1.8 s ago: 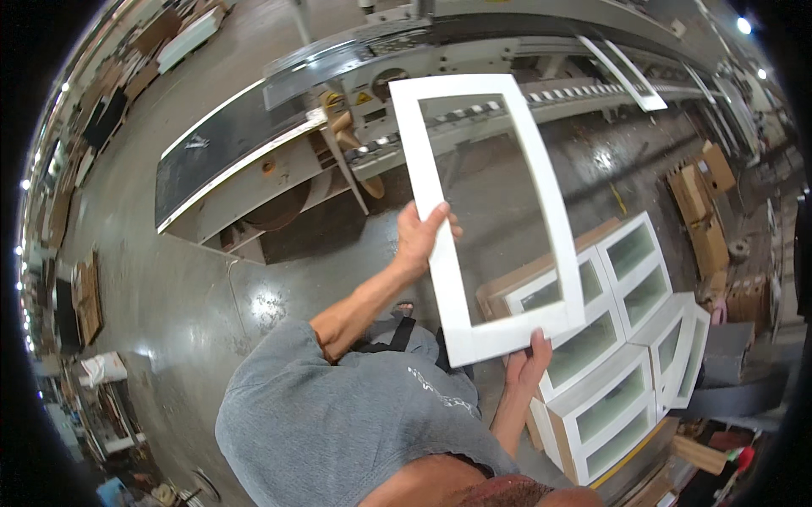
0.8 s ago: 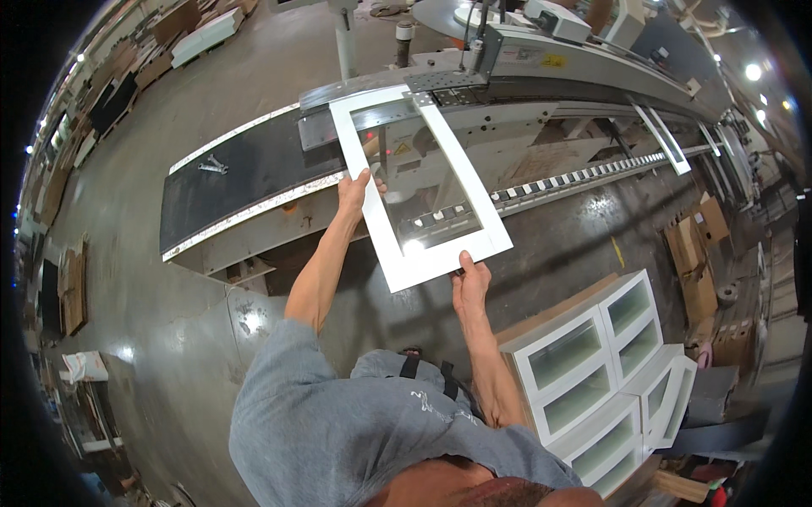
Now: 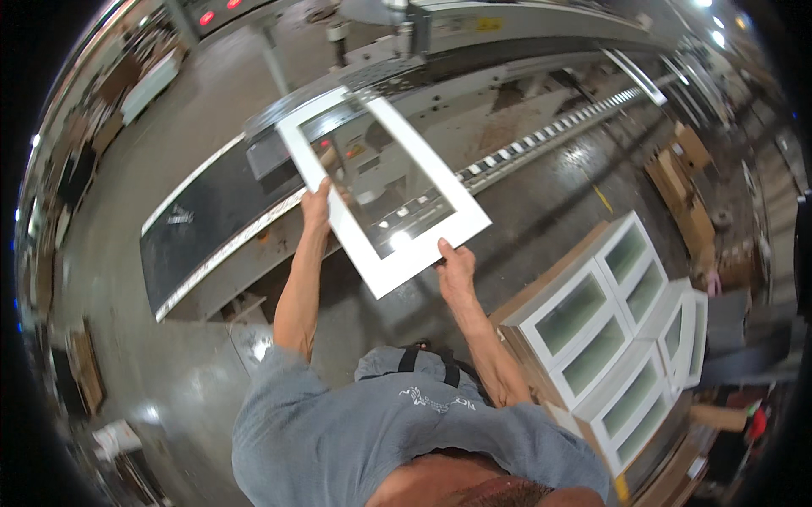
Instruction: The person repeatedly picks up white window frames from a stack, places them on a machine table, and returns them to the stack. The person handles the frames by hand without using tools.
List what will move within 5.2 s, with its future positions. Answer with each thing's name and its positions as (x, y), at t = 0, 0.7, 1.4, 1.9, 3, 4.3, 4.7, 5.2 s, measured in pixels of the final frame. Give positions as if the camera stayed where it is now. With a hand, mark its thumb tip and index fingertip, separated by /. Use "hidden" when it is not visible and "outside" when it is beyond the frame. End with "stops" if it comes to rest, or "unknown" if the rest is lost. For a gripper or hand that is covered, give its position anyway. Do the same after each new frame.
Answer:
white framed glass panel: (381, 184) (444, 159) (517, 121) (517, 121) (517, 121) hidden hidden hidden
left hand: (327, 180)/(331, 184) (393, 145)/(396, 153) (436, 118)/(433, 124) (446, 340)/(440, 338) (463, 347)/(456, 344) (581, 380)/(573, 377) (595, 396)/(590, 391) (593, 400)/(586, 393)
right hand: (441, 241)/(439, 238) (505, 205)/(503, 202) (547, 350)/(541, 348) (582, 431)/(571, 434) (587, 426)/(576, 433) (590, 420)/(574, 429) (594, 420)/(582, 425) (598, 433)/(589, 445)

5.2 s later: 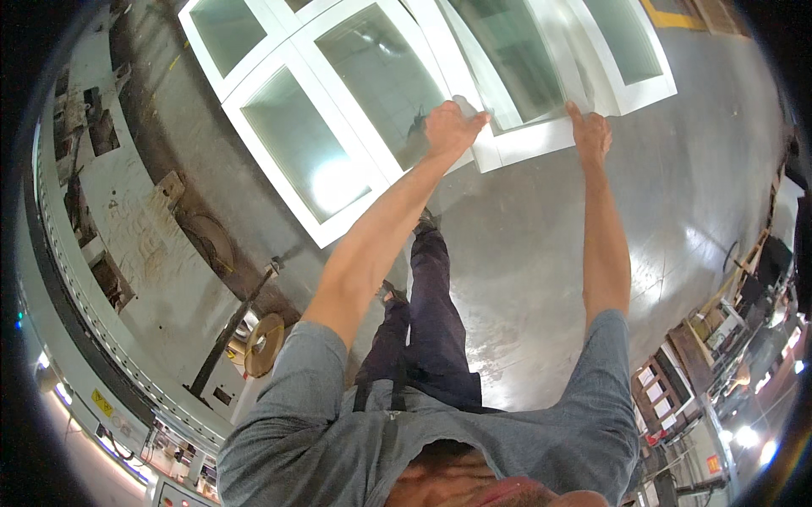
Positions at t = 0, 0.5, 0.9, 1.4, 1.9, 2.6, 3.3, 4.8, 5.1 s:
white framed glass panel: (507, 63) (499, 67) (471, 87) (302, 246) (311, 166) (326, 212) (346, 185) (257, 393) (253, 421)
white framed glass panel: hidden hidden (467, 90) (320, 223) (322, 156) (338, 204) (313, 197) (298, 165) (298, 165)
left hand: (482, 117)/(460, 132) (466, 121)/(435, 124) (445, 135)/(420, 137) (336, 321)/(319, 326) (332, 247)/(313, 245) (352, 249)/(349, 228) (311, 255)/(310, 246) (270, 482)/(262, 457) (270, 481)/(264, 461)
right hand: (569, 104)/(587, 122) (556, 124)/(576, 138) (529, 150)/(550, 156) (401, 265)/(412, 262) (378, 210)/(384, 212) (328, 223)/(342, 200) (371, 221)/(375, 202) (348, 388)/(346, 350) (280, 445)/(278, 424)

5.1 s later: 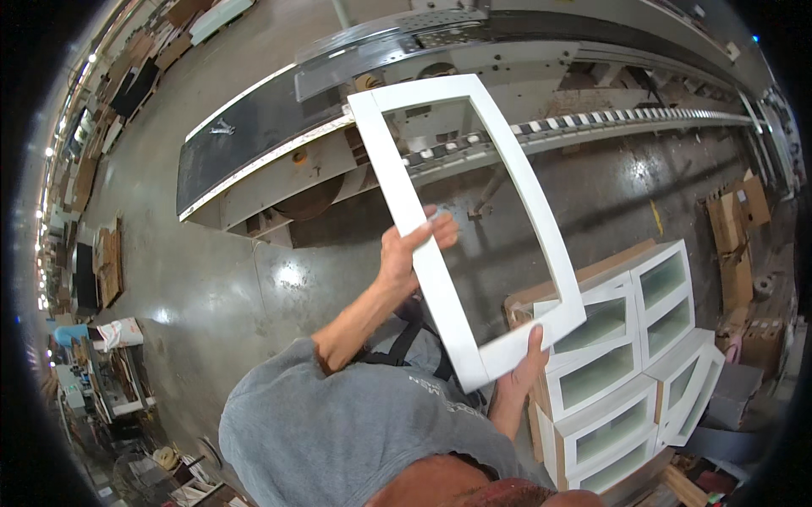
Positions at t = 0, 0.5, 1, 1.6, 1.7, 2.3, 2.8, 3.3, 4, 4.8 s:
white framed glass panel: (469, 215) (344, 94) (372, 59) (563, 72) (554, 101) outside stops
white framed glass panel: (589, 323) (589, 323) (589, 323) (589, 323) (589, 323) (591, 322) (612, 327) (635, 359) (477, 202) (382, 119)
left hand: (432, 224)/(433, 210) (368, 125)/(377, 126) (377, 104)/(383, 109) (454, 79)/(456, 87) (463, 74)/(465, 82) (475, 211)/(473, 207) (443, 260)/(441, 256) (561, 279)/(556, 285) (424, 189)/(426, 192) (343, 115)/(350, 120)
right hand: (540, 329)/(537, 319) (477, 208)/(486, 204) (479, 181)/(489, 181) (551, 183)/(540, 182) (547, 217)/(535, 214) (539, 344)/(525, 342) (563, 355)/(564, 352) (579, 430)/(590, 415) (545, 330)/(546, 301) (437, 201)/(440, 187)

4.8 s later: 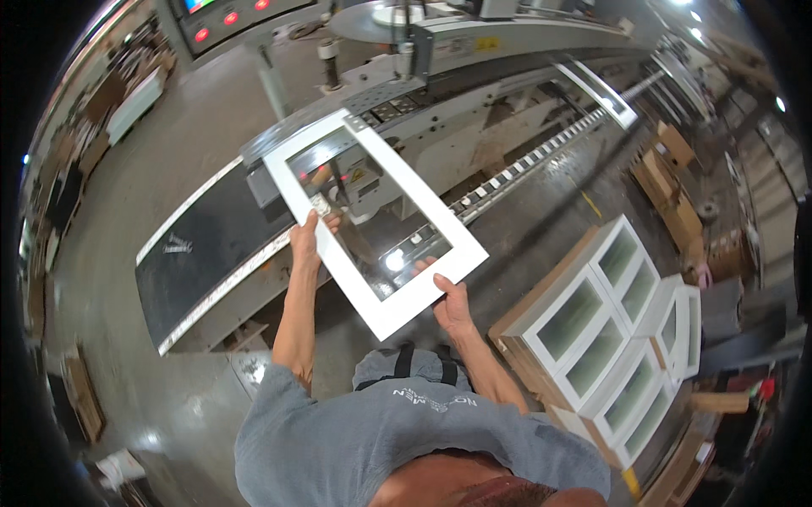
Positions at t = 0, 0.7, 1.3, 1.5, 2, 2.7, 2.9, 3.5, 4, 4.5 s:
white framed glass panel: (370, 215) (371, 220) (401, 209) (427, 193) (453, 154) (600, 124) stops
white framed glass panel: (629, 395) (629, 395) (629, 395) (629, 395) (629, 395) (621, 403) (614, 405) (618, 407) (613, 372) (493, 271)
left hand: (316, 213)/(321, 216) (316, 210)/(321, 214) (350, 189)/(354, 195) (384, 170)/(385, 177) (413, 130)/(415, 139) (546, 382)/(539, 381) (563, 388)/(556, 386) (603, 389)/(594, 394) (604, 364)/(599, 365) (480, 286)/(476, 288)
right hand: (438, 278)/(432, 263) (440, 271)/(432, 261) (474, 245)/(464, 238) (503, 228)/(491, 221) (537, 264)/(523, 261) (603, 428)/(585, 432) (596, 424)/(584, 431) (581, 446)/(572, 452) (605, 438)/(599, 436) (562, 356)/(557, 348)

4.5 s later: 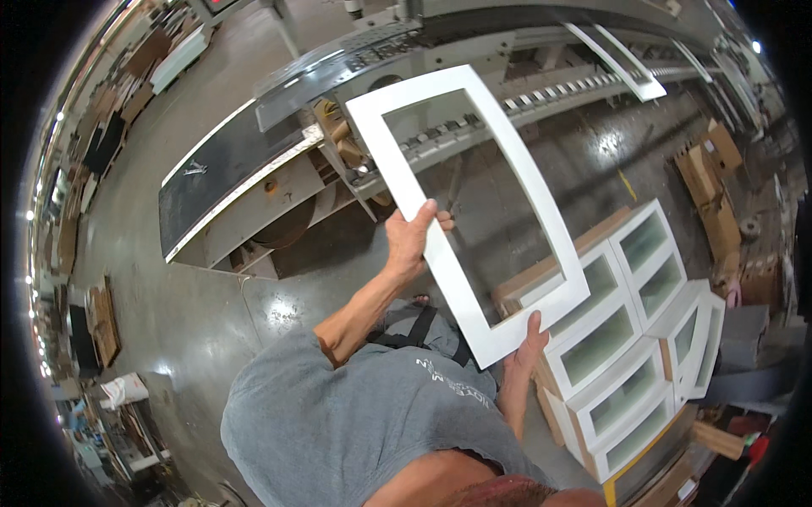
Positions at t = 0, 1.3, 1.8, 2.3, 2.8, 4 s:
white framed glass panel: (469, 203) (353, 117) (357, 103) (398, 78) (487, 83) outside
left hand: (432, 203)/(433, 208) (311, 126)/(320, 132) (314, 124)/(322, 132) (363, 99)/(368, 107) (411, 71)/(411, 81) (458, 287)/(448, 283)
right hand: (535, 313)/(535, 304) (397, 194)/(396, 197) (402, 191)/(402, 194) (464, 168)/(468, 169) (517, 178)/(509, 181) (573, 417)/(559, 421)

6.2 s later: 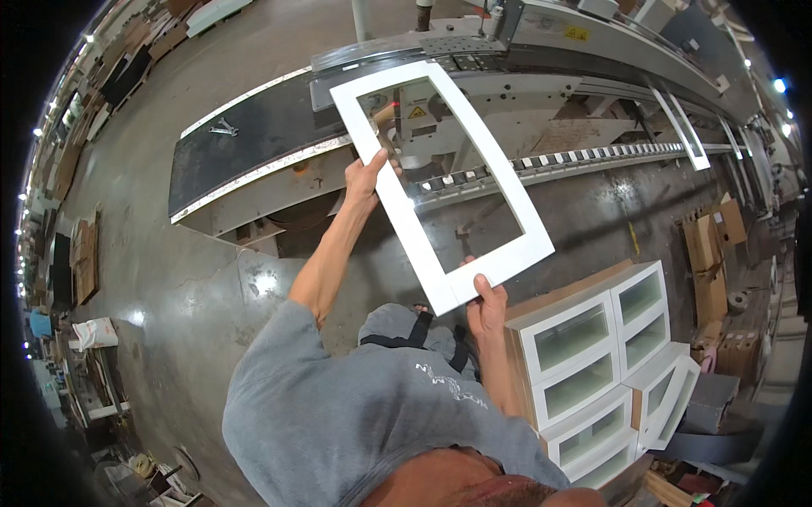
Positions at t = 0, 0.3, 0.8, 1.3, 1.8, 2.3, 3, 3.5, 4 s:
white framed glass panel: (441, 177) (432, 147) (433, 142) (433, 145) (468, 139) (527, 143) (609, 141) stops
left hand: (385, 152)/(387, 156) (381, 123)/(382, 128) (370, 115)/(373, 122) (371, 114)/(375, 122) (416, 105)/(417, 112) (474, 96)/(470, 103) (472, 315)/(471, 311) (441, 304)/(433, 298) (467, 313)/(459, 307)
right hand: (480, 278)/(479, 263) (452, 235)/(456, 223) (439, 229)/(438, 223) (442, 227)/(438, 224) (491, 216)/(492, 209) (549, 212)/(542, 206) (529, 435)/(521, 433) (546, 447)/(533, 451) (532, 455)/(530, 451)

